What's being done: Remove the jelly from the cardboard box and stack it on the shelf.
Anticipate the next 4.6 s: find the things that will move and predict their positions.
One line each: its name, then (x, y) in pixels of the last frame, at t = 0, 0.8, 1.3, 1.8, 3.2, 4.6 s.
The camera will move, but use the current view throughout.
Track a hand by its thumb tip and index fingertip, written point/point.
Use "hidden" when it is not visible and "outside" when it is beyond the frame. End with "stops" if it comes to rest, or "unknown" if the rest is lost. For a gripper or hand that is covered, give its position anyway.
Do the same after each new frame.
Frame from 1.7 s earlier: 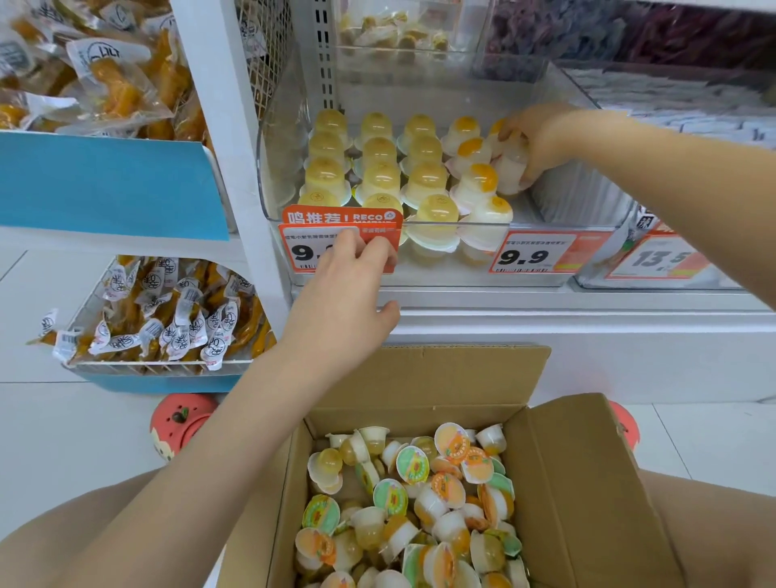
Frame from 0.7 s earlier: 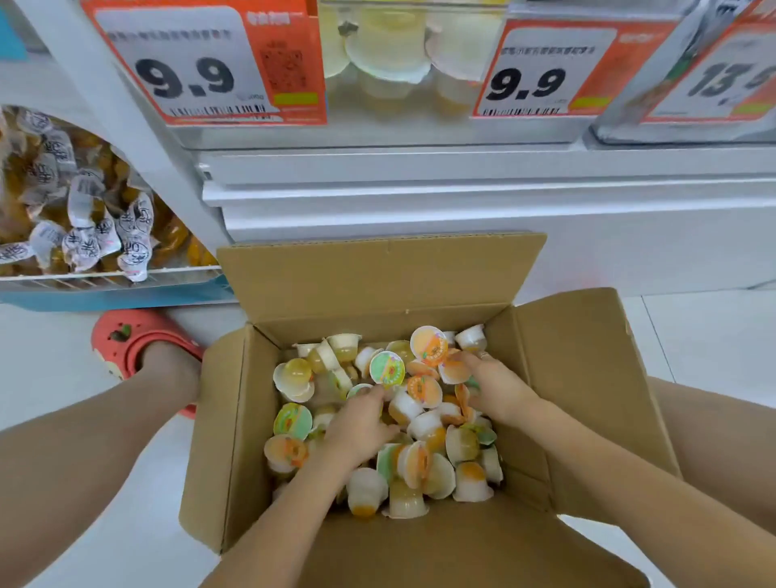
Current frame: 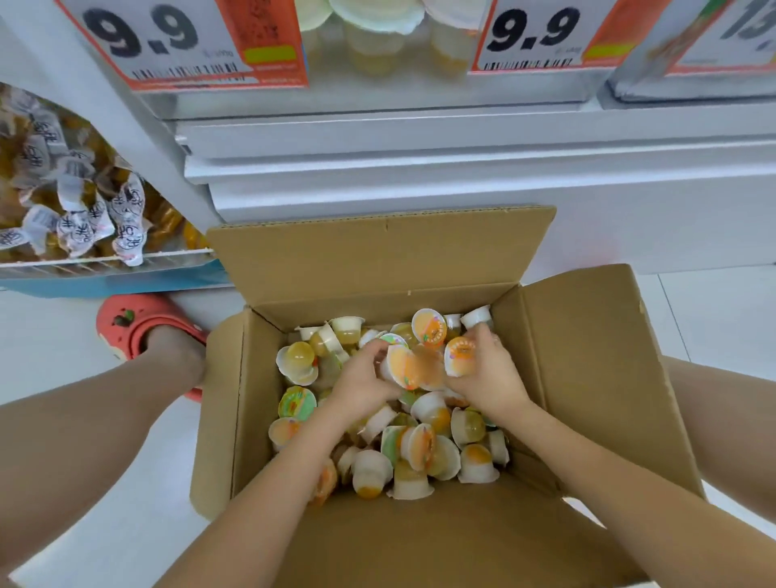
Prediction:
orange-lidded jelly cup: (403, 366) (385, 208) (422, 239) outside hidden hidden
orange-lidded jelly cup: (461, 356) (467, 211) (507, 228) outside outside outside
left hand: (404, 393)/(400, 355) (427, 263)/(424, 188) (478, 263)/(464, 243) (349, 100)/(319, 6) (361, 278)/(362, 236) (391, 343)/(388, 311)
right hand: (440, 374)/(461, 345) (439, 267)/(409, 148) (439, 307)/(406, 179) outside (554, 226)/(506, 217) (411, 354)/(436, 311)

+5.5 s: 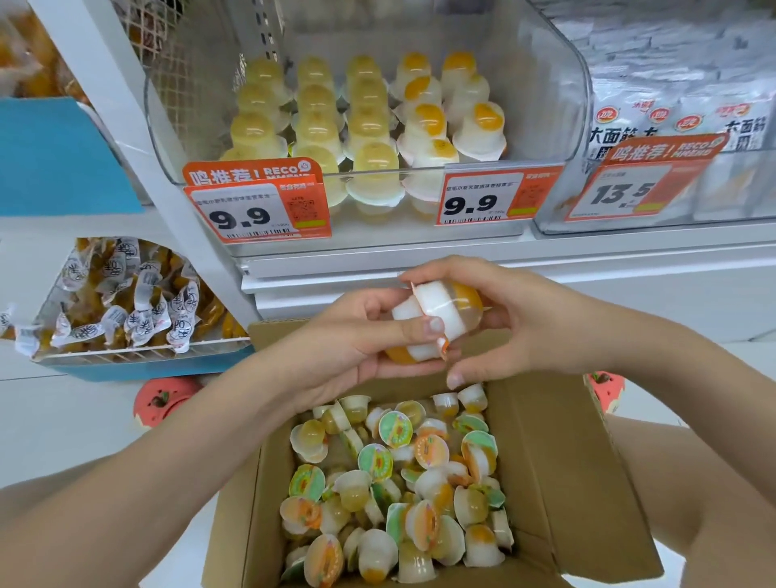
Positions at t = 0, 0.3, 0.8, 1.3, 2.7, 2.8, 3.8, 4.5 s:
orange-lidded jelly cup: (411, 332) (416, 326) (474, 100) hidden hidden hidden hidden hidden
orange-lidded jelly cup: (450, 308) (459, 304) (537, 68) (494, 144) (492, 154) stops
green-lidded jelly cup: hidden hidden hidden hidden hidden hidden (362, 446) (369, 336)
green-lidded jelly cup: (395, 428) (395, 428) (395, 428) (395, 428) (395, 428) (395, 428) (407, 424) (421, 341)
left hand: (442, 334)/(458, 313) (450, 319)/(465, 304) (415, 269)/(401, 239) (336, 218)/(345, 214) (343, 466)/(353, 445) (342, 485)/(354, 458) (374, 442)/(344, 423) (396, 370)/(395, 313)
right hand: (443, 379)/(403, 283) (439, 351)/(408, 275) (491, 133)/(489, 56) (503, 161)/(468, 146) (450, 444)/(435, 424) (439, 462)/(421, 434) (392, 444)/(404, 400) (400, 384)/(384, 305)

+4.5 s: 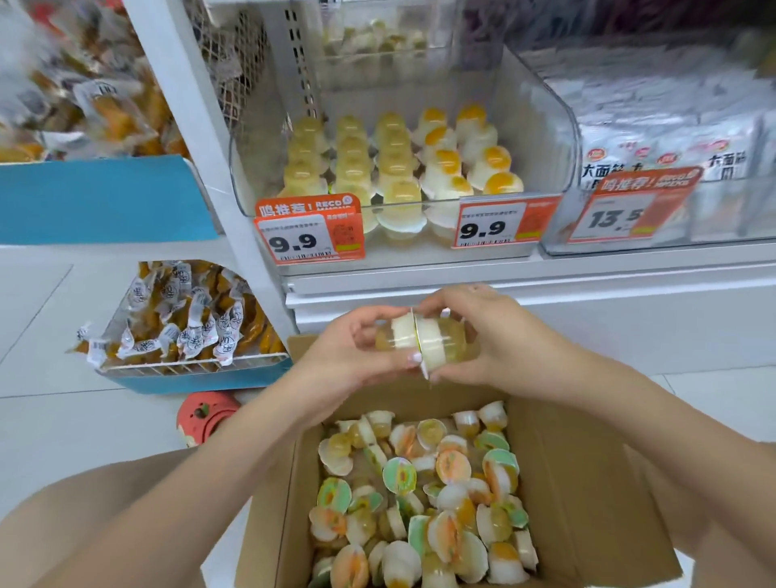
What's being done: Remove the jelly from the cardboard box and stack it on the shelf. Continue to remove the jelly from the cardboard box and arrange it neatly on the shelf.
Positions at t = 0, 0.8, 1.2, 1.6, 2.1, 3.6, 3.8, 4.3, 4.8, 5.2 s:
green-lidded jelly cup: (398, 336) (384, 232) hidden hidden hidden hidden hidden hidden hidden hidden
green-lidded jelly cup: (441, 342) (432, 219) (333, 79) (317, 112) (322, 117) stops
green-lidded jelly cup: hidden hidden hidden hidden hidden (367, 479) (366, 468) (380, 403) (412, 355) (411, 345)
green-lidded jelly cup: hidden hidden hidden hidden hidden (393, 474) (396, 469) (417, 401) (452, 355) (442, 341)
left hand: (420, 362)/(419, 319) (353, 249)/(353, 264) (285, 249)/(286, 242) (280, 248)/(288, 240) (282, 265)/(287, 260) (368, 483)/(373, 464) (379, 495)/(373, 458) (402, 437)/(389, 404) (436, 377)/(439, 339) (444, 361)/(444, 338)
right hand: (424, 378)/(410, 311) (386, 254)/(395, 199) (309, 108)/(327, 55) (315, 145)/(308, 97) (324, 107)/(320, 65) (389, 487)/(400, 447) (388, 488)/(398, 449) (416, 435)/(415, 381) (432, 401)/(408, 327) (422, 395)/(400, 317)

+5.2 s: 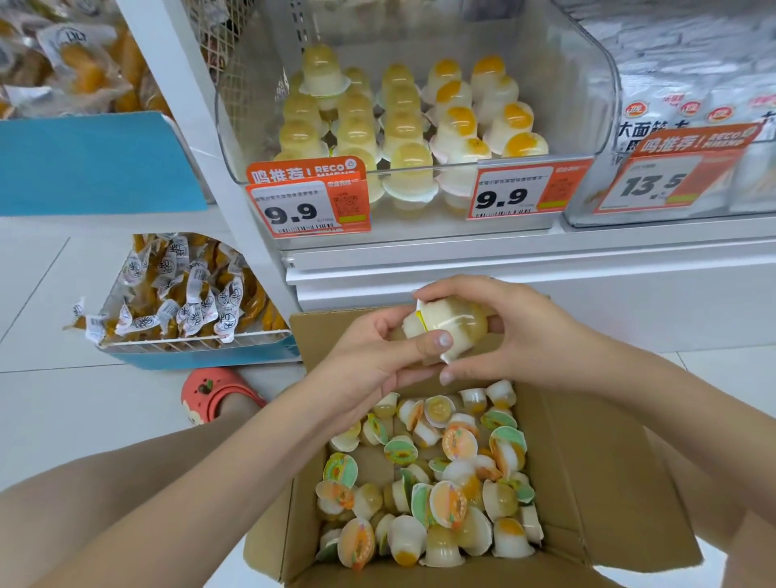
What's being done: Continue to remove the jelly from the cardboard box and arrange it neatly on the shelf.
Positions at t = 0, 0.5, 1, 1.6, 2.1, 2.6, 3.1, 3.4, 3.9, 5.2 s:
green-lidded jelly cup: (421, 327) (360, 101) hidden hidden hidden hidden hidden hidden hidden hidden
green-lidded jelly cup: (456, 324) (403, 77) (314, 87) (320, 91) stops
green-lidded jelly cup: hidden hidden hidden hidden (374, 427) (377, 423) (374, 417) (384, 390) (426, 344) hidden
green-lidded jelly cup: (401, 450) (401, 450) (401, 450) (401, 450) (401, 450) (401, 450) (401, 449) (427, 411) (478, 346) (309, 103)
left hand: (459, 346)/(457, 319) (364, 275)/(353, 248) (321, 259)/(326, 218) (344, 300)/(346, 273) (350, 470)/(357, 449) (370, 438)/(370, 405) (381, 429)/(370, 404) (399, 410)/(388, 368) (459, 366)/(460, 321) (322, 248)/(317, 213)
right hand: (434, 382)/(409, 296) (364, 132)/(377, 59) (321, 130)/(302, 57) (364, 126)/(354, 81) (454, 444)/(435, 410) (424, 434)/(384, 423) (405, 459)/(396, 431) (422, 432)/(439, 408) (462, 386)/(441, 305) (301, 146)/(309, 80)

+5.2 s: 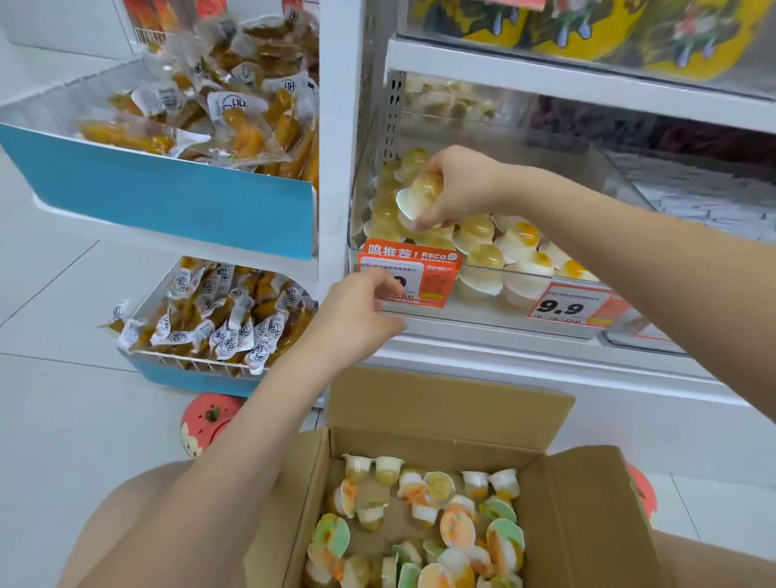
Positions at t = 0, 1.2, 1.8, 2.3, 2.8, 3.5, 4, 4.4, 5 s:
green-lidded jelly cup: (420, 198) (419, 216) stops
green-lidded jelly cup: (371, 514) (371, 514) (371, 514) (372, 506) (393, 475) (493, 364) (492, 355) (512, 178) hidden
green-lidded jelly cup: (388, 469) (388, 469) (388, 469) (387, 468) (436, 467) (551, 375) (543, 364) (544, 176) (461, 162)
left hand: (406, 317)/(407, 286) (392, 408)/(413, 390) (379, 525)/(365, 518) (383, 499)/(381, 495) (406, 499)/(392, 463) (537, 401)/(521, 365) (544, 383)/(535, 369) (417, 326)/(414, 294) (407, 327)/(412, 297)
right hand: (407, 230)/(418, 178) (541, 323)/(552, 311) (418, 505)/(418, 477) (374, 465)/(398, 472) (425, 494)/(444, 464) (511, 409)/(502, 334) (501, 400)/(507, 329) (502, 191)/(529, 171) (446, 187)/(460, 156)

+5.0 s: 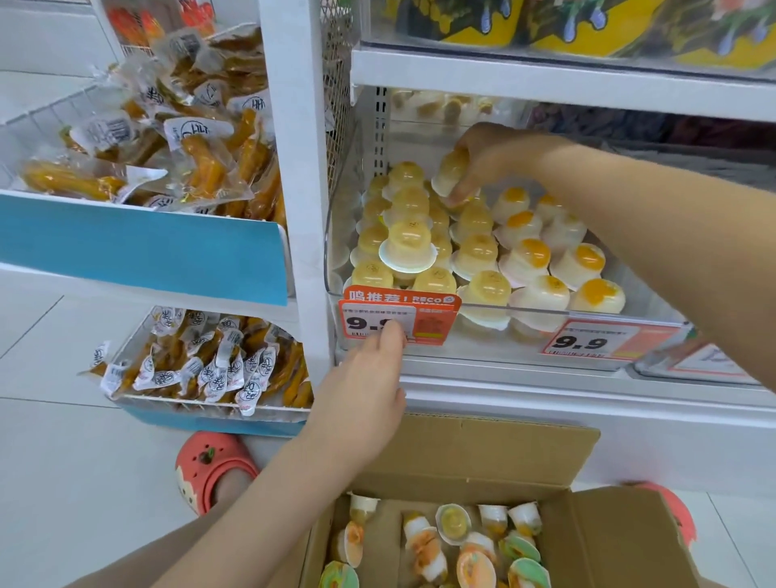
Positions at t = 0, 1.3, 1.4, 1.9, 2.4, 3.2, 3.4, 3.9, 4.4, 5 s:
green-lidded jelly cup: (455, 176) hidden hidden hidden hidden (476, 205) (476, 205) (476, 205) (476, 205) hidden
green-lidded jelly cup: (363, 507) (363, 507) (363, 507) (364, 505) (405, 502) (479, 473) (467, 476) (479, 491) (494, 354) hidden
green-lidded jelly cup: (453, 523) (453, 523) (453, 523) (448, 519) (463, 507) (534, 483) (527, 495) (532, 488) (555, 352) (464, 194)
left hand: (402, 374)/(406, 340) (358, 586)/(363, 557) outside/(351, 570) (382, 515)/(353, 507) (413, 528)/(402, 489) (523, 508)/(505, 440) (526, 512)/(494, 444) (527, 502)/(507, 462) (497, 396)/(489, 382) (381, 363)/(379, 320)
right hand: (440, 205)/(454, 166) outside/(464, 556) (465, 564)/(457, 526) (448, 531)/(448, 501) (458, 521)/(468, 490) (516, 512)/(492, 427) (511, 545)/(483, 430) (499, 552)/(477, 415) (504, 398)/(503, 317) (449, 230)/(462, 172)

